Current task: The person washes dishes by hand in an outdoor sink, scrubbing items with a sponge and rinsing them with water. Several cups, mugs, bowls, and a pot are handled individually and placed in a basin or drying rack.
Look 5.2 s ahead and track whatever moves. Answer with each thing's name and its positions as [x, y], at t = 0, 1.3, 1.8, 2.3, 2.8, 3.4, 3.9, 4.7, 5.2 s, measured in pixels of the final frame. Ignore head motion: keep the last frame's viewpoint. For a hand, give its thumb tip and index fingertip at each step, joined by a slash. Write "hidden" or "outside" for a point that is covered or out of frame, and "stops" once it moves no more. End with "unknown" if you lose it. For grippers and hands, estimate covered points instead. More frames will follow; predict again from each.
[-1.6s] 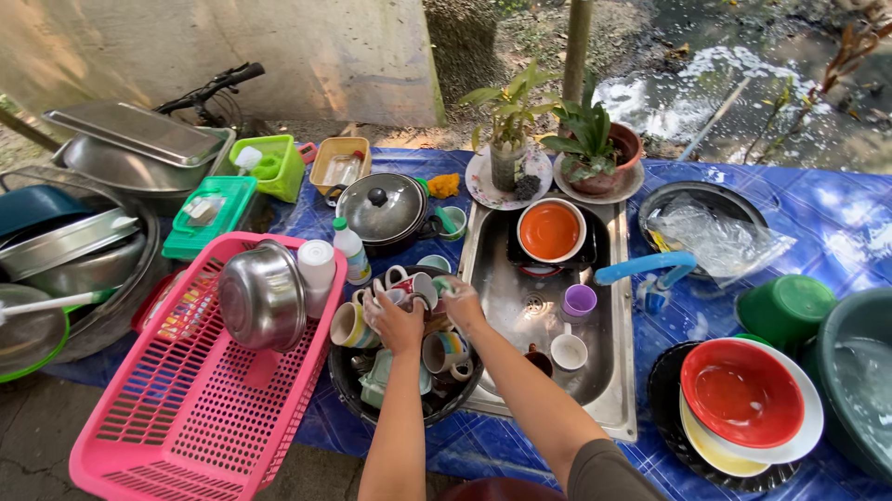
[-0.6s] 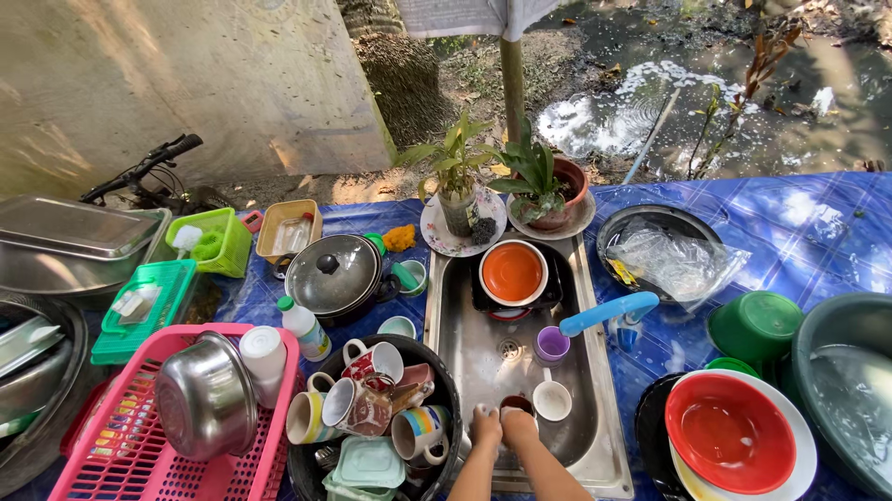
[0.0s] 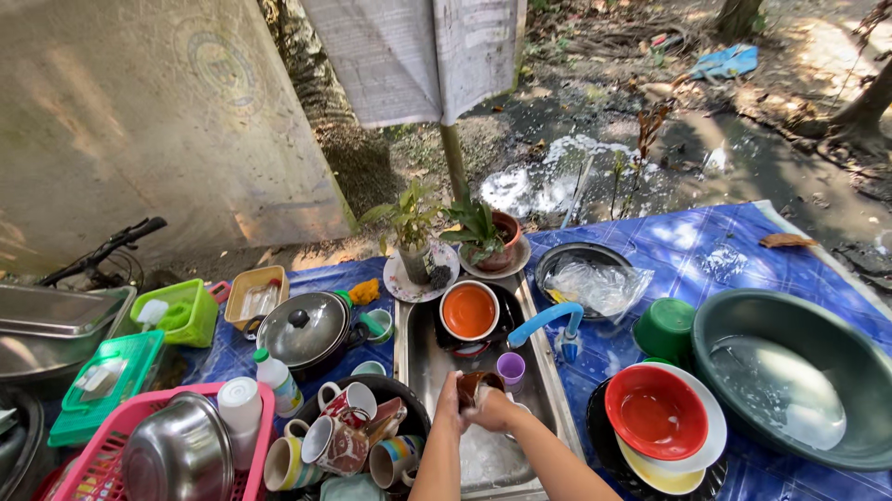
brown glass mug: [477, 388] [462, 375] [461, 374] [456, 361] [466, 356] [452, 374] [465, 383] [469, 368] [441, 369]
left hand: [458, 366]/[471, 372] [449, 351]/[460, 357] [450, 349]/[466, 356] [441, 351]/[456, 340] [437, 345]/[454, 337] [446, 364]/[466, 355] [453, 366]/[469, 362] [446, 352]/[459, 348] [417, 356]/[430, 355]
right hand: [462, 411]/[460, 392] [456, 407]/[455, 394] [460, 399]/[459, 390] [470, 354]/[464, 354] [460, 359]/[455, 353] [452, 369]/[447, 356] [468, 351]/[475, 365] [460, 365]/[465, 369] [424, 386]/[429, 381]

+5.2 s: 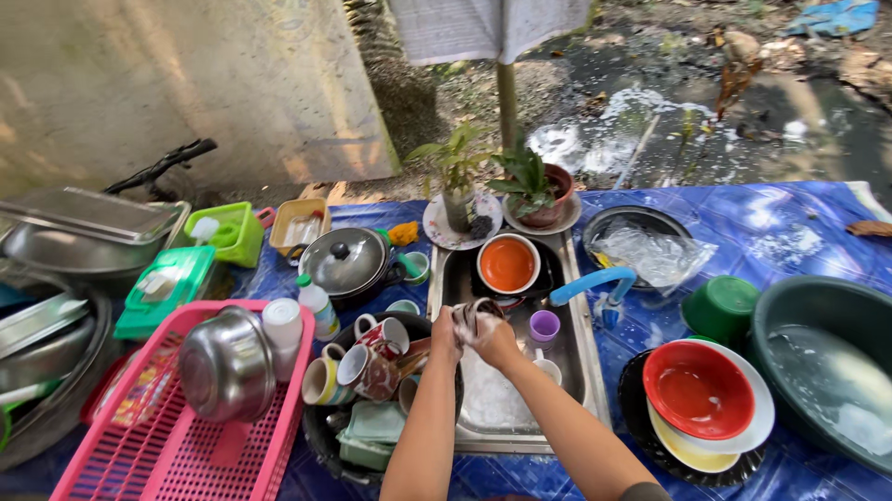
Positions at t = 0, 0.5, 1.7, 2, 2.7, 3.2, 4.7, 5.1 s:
brown glass mug: [477, 319] [420, 318] [410, 339] stops
white mug with blue pattern: [546, 372] [546, 372] [542, 374] [539, 359] [508, 339] [511, 342] [515, 331] [524, 339]
left hand: [453, 303]/[467, 303] [404, 335]/[403, 317] [518, 360]/[516, 372] [514, 370]/[511, 369] [490, 318]/[497, 318] [499, 316]/[504, 316] [495, 314]/[509, 302] [505, 312]/[519, 314]
right hand: [460, 331]/[465, 327] [405, 316]/[413, 319] [530, 391]/[527, 389] [522, 373]/[529, 368] [495, 342]/[494, 343] [524, 316]/[517, 328] [524, 315]/[516, 318] [500, 352]/[511, 328]

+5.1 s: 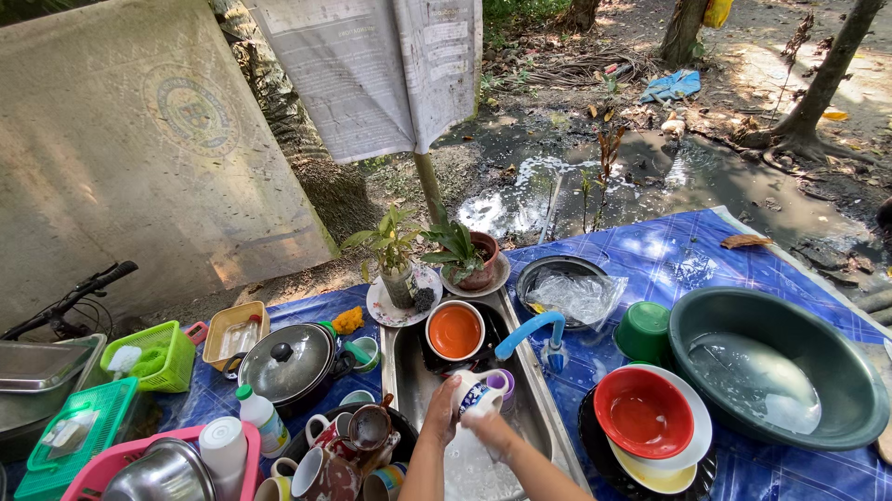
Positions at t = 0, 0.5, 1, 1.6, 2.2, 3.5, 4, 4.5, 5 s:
white mug with blue pattern: [475, 397] [462, 390] [466, 385] [462, 407] [462, 395] [470, 399] [450, 405] [467, 399] [466, 395]
soapy green sponge: hidden [484, 391] hidden hidden hidden [475, 355] [458, 373] hidden hidden
left hand: [456, 375]/[470, 374] [438, 368]/[466, 371] [440, 373]/[455, 362] [449, 374]/[460, 370] [448, 367]/[460, 369] [446, 385]/[465, 376] [435, 391]/[453, 380] [441, 376]/[449, 372] [452, 377]/[456, 368]
right hand: [459, 418]/[465, 390] [476, 388]/[478, 385] [457, 391]/[458, 378] [461, 384]/[456, 382] [440, 416]/[437, 392] [461, 350]/[467, 358] [452, 386]/[442, 365] [468, 377]/[459, 382] [470, 371]/[466, 379]

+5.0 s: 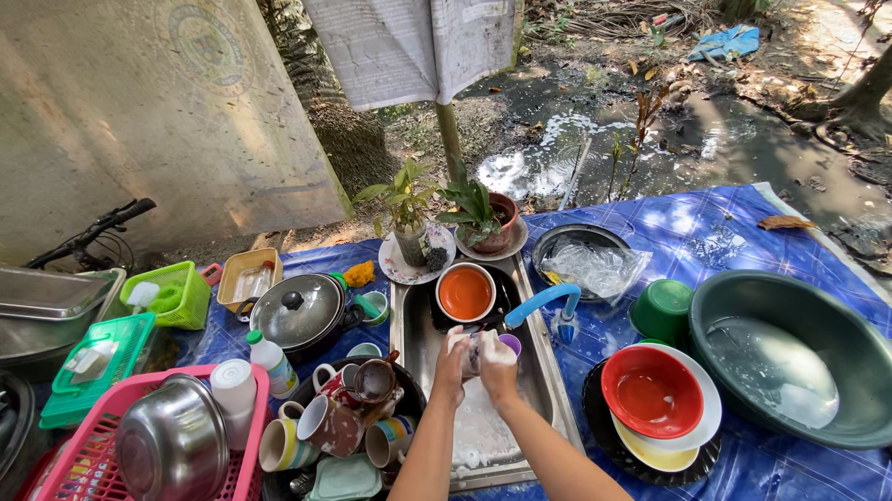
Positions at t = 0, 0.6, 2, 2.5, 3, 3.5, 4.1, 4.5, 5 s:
white mug with blue pattern: [472, 356] [471, 353] [346, 471] stops
purple plastic cup: [509, 345] [509, 345] [509, 345] [509, 345] [498, 335] [489, 368] [478, 376] [476, 383] [472, 377]
soapy green sponge: hidden [493, 346] [369, 411] [519, 343] [532, 342] [504, 344] [503, 360] [477, 366] [504, 370]
left hand: [461, 340]/[466, 331] [474, 342]/[468, 336] [336, 394]/[334, 386] [500, 342]/[501, 332] [504, 338]/[505, 339] [485, 343]/[492, 345] [462, 361]/[482, 364] [472, 374]/[494, 368] [463, 372]/[457, 360]
right hand: [480, 336]/[475, 343] [487, 334]/[482, 348] [358, 419]/[365, 412] [507, 339]/[517, 337] [517, 338]/[528, 332] [497, 345]/[509, 334] [495, 363]/[505, 351] [485, 381]/[482, 376] [486, 374]/[486, 372]

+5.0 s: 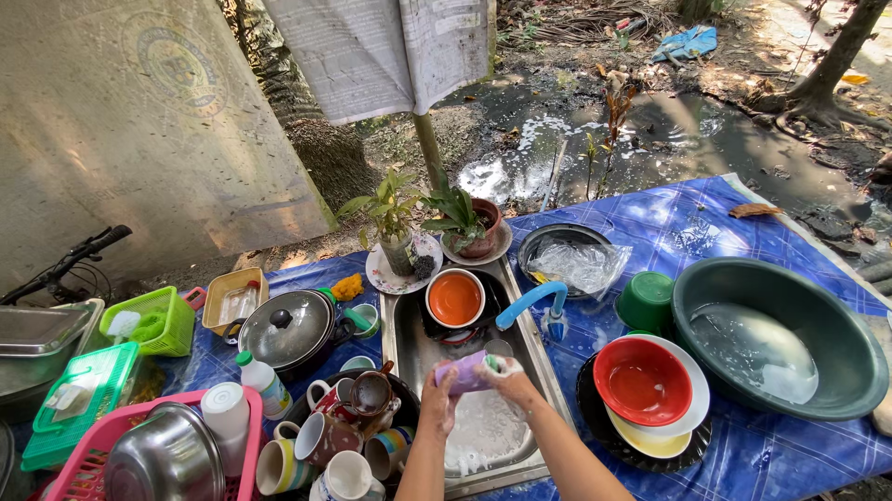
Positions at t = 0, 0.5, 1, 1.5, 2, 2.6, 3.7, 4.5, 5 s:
purple plastic cup: [463, 374] [472, 386] [468, 381] [470, 375] [473, 406] [461, 367] [466, 386] [462, 379] [464, 367]
soapy green sponge: [493, 365] hidden hidden hidden hidden [452, 359] [475, 349] hidden hidden
left hand: [453, 370]/[447, 359] [479, 363]/[465, 362] [458, 351]/[473, 355] [457, 349]/[472, 349] [459, 374]/[484, 384] [447, 364]/[470, 357] [477, 393]/[462, 368] [465, 350]/[457, 349] [451, 338]/[465, 341]
right hand: [476, 370]/[476, 368] [453, 399]/[456, 376] [454, 403]/[454, 378] [452, 401]/[453, 384] [448, 379]/[464, 367] [445, 380]/[439, 358] [464, 342]/[467, 345] [445, 395]/[445, 382] [446, 373]/[445, 360]

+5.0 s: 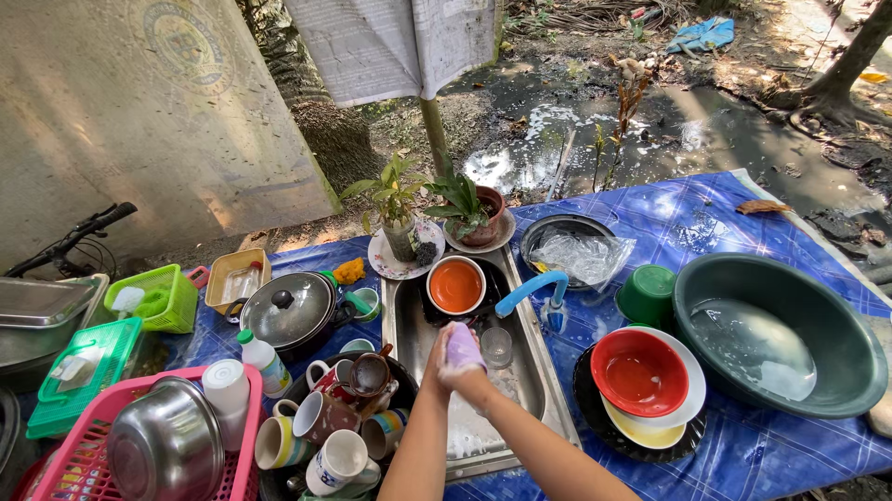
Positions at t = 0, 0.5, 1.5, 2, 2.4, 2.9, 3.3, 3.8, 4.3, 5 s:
purple plastic cup: [463, 352] [461, 382] [353, 435] [346, 450] [346, 450] [346, 450] [346, 450] [346, 450] [346, 450] hidden
soapy green sponge: hidden hidden [359, 370] [387, 344] [436, 314] [437, 316] [438, 318] [439, 320] [495, 328] [486, 346]
clear plastic cup: [496, 347] [496, 347] [496, 347] [496, 347] [496, 347] [496, 347] [496, 347] [496, 347] [487, 361] [468, 364]
left hand: [451, 322]/[464, 326] [444, 348]/[465, 357] [351, 442]/[327, 414] [377, 347]/[367, 330] [424, 302]/[421, 292] [346, 286]/[342, 281] [349, 292]/[348, 290] [415, 306]/[420, 304] [492, 337]/[492, 331] [464, 342]/[468, 345]
right hand: [445, 358]/[444, 344] [441, 357]/[454, 354] [347, 373]/[352, 372] [384, 349]/[385, 342] [426, 317]/[428, 317] [356, 344]/[347, 346] [346, 341]/[337, 334] [443, 310]/[437, 309] [494, 321]/[489, 322] [478, 347]/[486, 348]

